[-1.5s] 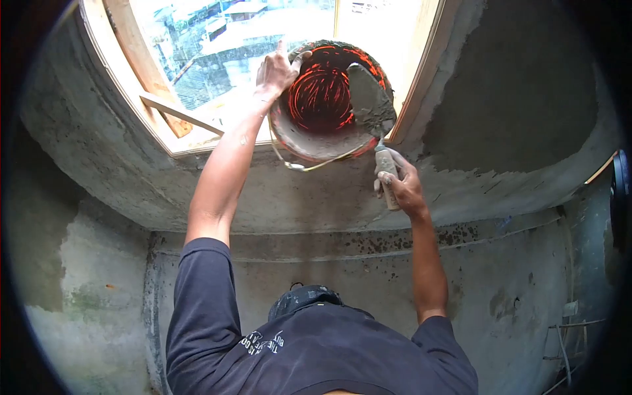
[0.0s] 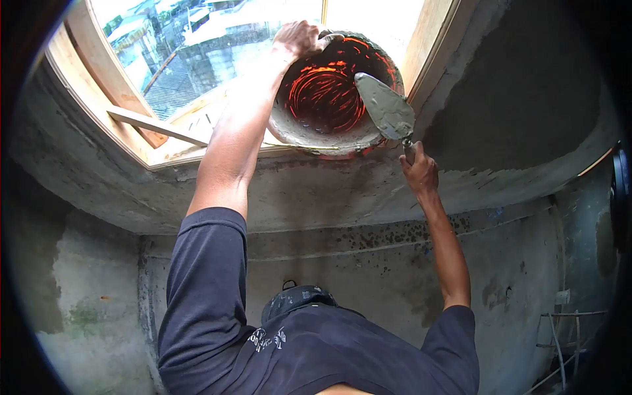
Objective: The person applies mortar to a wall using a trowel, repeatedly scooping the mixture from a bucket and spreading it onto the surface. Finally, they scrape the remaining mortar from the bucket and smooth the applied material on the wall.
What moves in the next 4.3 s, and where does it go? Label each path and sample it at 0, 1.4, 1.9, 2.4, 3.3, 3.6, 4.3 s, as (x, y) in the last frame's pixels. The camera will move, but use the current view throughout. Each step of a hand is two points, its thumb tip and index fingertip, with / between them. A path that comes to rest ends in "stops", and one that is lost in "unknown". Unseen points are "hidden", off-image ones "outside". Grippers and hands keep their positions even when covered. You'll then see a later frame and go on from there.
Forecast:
mortar-stained orange bucket: (334, 94) (331, 98) (338, 99) (339, 95) (344, 102) (347, 106) (356, 106)
trowel with wooden handle: (391, 117) (414, 123) (407, 130) (426, 192) (441, 128) (442, 128) (395, 174)
left hand: (328, 41)/(305, 40) (326, 42)/(307, 42) (341, 46)/(319, 44) (331, 42)/(311, 41) (345, 47)/(332, 43) (352, 47)/(343, 42) (372, 51)/(360, 45)
right hand: (400, 155)/(415, 146) (418, 178)/(422, 180) (422, 164)/(431, 165) (430, 225)/(439, 224) (471, 169)/(475, 161) (472, 154)/(477, 144) (421, 204)/(427, 201)

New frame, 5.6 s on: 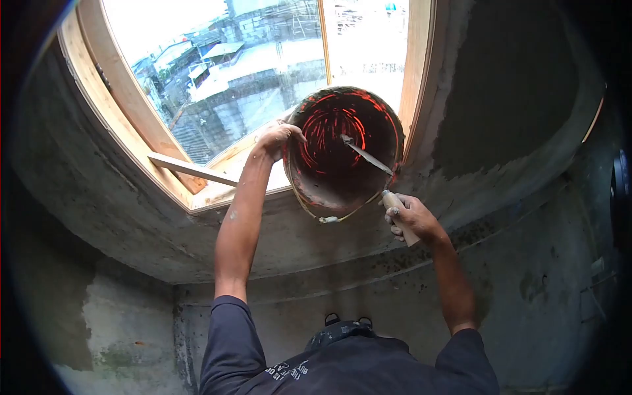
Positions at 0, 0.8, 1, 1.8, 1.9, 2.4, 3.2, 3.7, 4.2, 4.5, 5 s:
mortar-stained orange bucket: (343, 148) (342, 152) (342, 153) (434, 190) (457, 197) (497, 198) (515, 212) (511, 222) (484, 222) (474, 223) (463, 225)
trowel with wooden handle: (379, 178) (382, 173) (382, 173) (482, 199) (494, 205) (523, 198) (531, 184) (524, 179) (497, 183) (484, 175) (475, 174)
left hand: (300, 139)/(305, 122) (302, 146)/(296, 135) (293, 150)/(296, 138) (404, 206)/(394, 179) (435, 214)/(425, 190) (491, 207)/(485, 187) (519, 228)/(511, 216) (518, 242)/(508, 230) (488, 239)/(477, 221) (482, 240)/(470, 224) (473, 241)/(460, 224)
right hand: (388, 205)/(385, 208) (383, 188)/(380, 194) (381, 188)/(377, 192) (495, 243)/(477, 230) (506, 254)/(487, 235) (529, 240)/(517, 229) (534, 211)/(528, 205) (530, 200)/(518, 196) (497, 203)/(491, 197) (481, 198)/(479, 192) (469, 195)/(477, 188)

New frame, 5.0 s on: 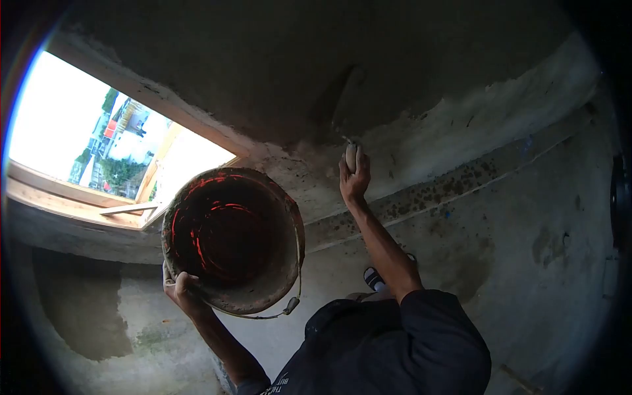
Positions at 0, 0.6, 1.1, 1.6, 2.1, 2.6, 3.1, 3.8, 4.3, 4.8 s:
mortar-stained orange bucket: (233, 240) (234, 238) (235, 238) (235, 240) (234, 234) (261, 234) (269, 231) stops
trowel with wooden handle: (350, 120) (368, 118) (356, 147) (358, 138) (336, 165) (334, 137) (339, 146) (343, 132) (333, 150) (351, 155)
left hand: (186, 275)/(178, 254) (184, 273)/(177, 251) (185, 270)/(176, 247) (184, 269)/(177, 249) (185, 266)/(177, 244) (212, 255)/(208, 230) (220, 247)/(218, 222) (223, 244)/(221, 221) stops
right hand: (344, 157)/(359, 144) (365, 157)/(378, 143) (360, 180)/(371, 162) (361, 173)/(373, 158) (347, 194)/(356, 181) (343, 178)/(353, 164) (355, 181)/(361, 164) (360, 169)/(364, 153) (363, 184)/(363, 165) (374, 181)/(376, 166)

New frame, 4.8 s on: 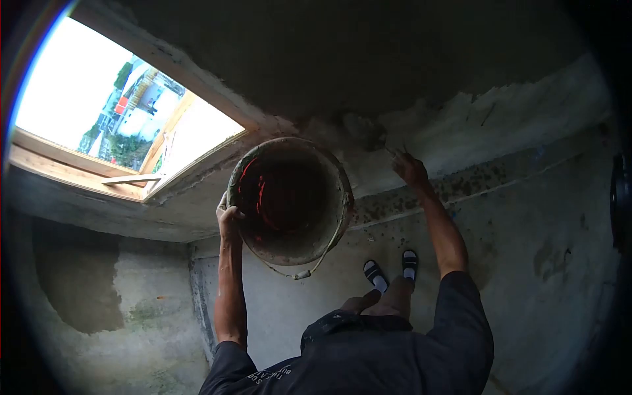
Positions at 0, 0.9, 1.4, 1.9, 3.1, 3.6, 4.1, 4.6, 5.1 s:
trowel with wooden handle: (371, 136) (372, 108) (379, 106) (368, 108) (388, 74) (371, 54) (398, 75) (425, 83) (357, 120)
right hand: (392, 164)/(394, 149) (389, 142)/(393, 127) (405, 140)/(407, 123) (398, 136)/(397, 120) (416, 107)/(415, 89) (403, 89)/(402, 72) (425, 111)/(428, 94) (443, 117)/(448, 101) (391, 138)/(386, 121)

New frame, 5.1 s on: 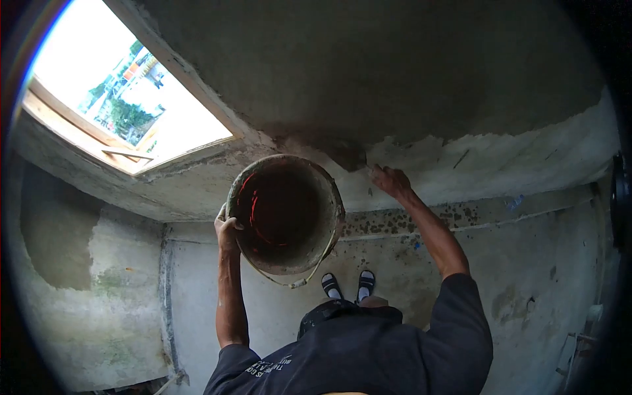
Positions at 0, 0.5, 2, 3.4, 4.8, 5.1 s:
mortar-stained orange bucket: (285, 213) (285, 215) (278, 219) (274, 221) (275, 232) (291, 227)
trowel with wooden handle: (351, 158) (369, 134) (354, 126) (374, 123) (363, 208) (366, 193)
left hand: (237, 222)/(237, 199) (236, 222)/(236, 199) (235, 227)/(234, 207) (232, 228)/(234, 206) (229, 235)/(224, 209) (237, 218)/(241, 187)
right hand: (374, 180)/(374, 165) (389, 157)/(391, 143) (368, 158)/(375, 143) (376, 157)/(389, 147) (395, 238)/(400, 212) (408, 220)/(402, 197)

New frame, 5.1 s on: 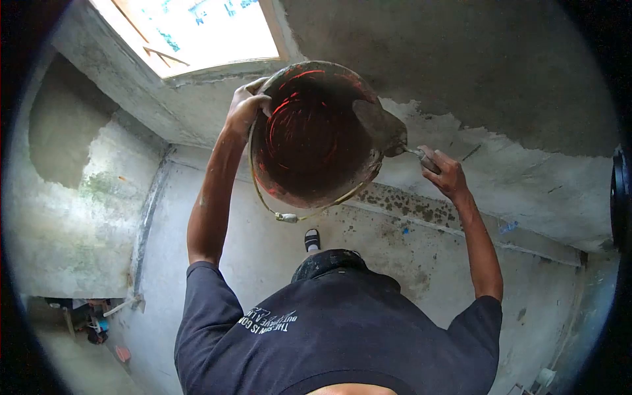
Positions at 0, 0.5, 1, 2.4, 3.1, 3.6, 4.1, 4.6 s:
mortar-stained orange bucket: (316, 134) (301, 123) (299, 113) (305, 120) (279, 121) (274, 116) (280, 117) (281, 118)
trowel with wooden handle: (390, 135) (426, 155) (327, 141) (402, 121) (401, 87) (403, 89) (382, 86) (390, 99)
left hand: (269, 107)/(281, 84) (247, 98)/(258, 79) (260, 99)/(264, 79) (268, 99)/(273, 89) (243, 99)/(253, 89) (240, 96)/(250, 86) (248, 95)/(257, 86) (248, 97)/(257, 89)
right hand: (422, 174)/(422, 150) (439, 192)/(451, 168) (359, 153)/(363, 137) (388, 150)/(386, 140) (382, 108)/(396, 105) (380, 111)/(394, 107) (376, 119)/(388, 109) (380, 129)/(392, 120)

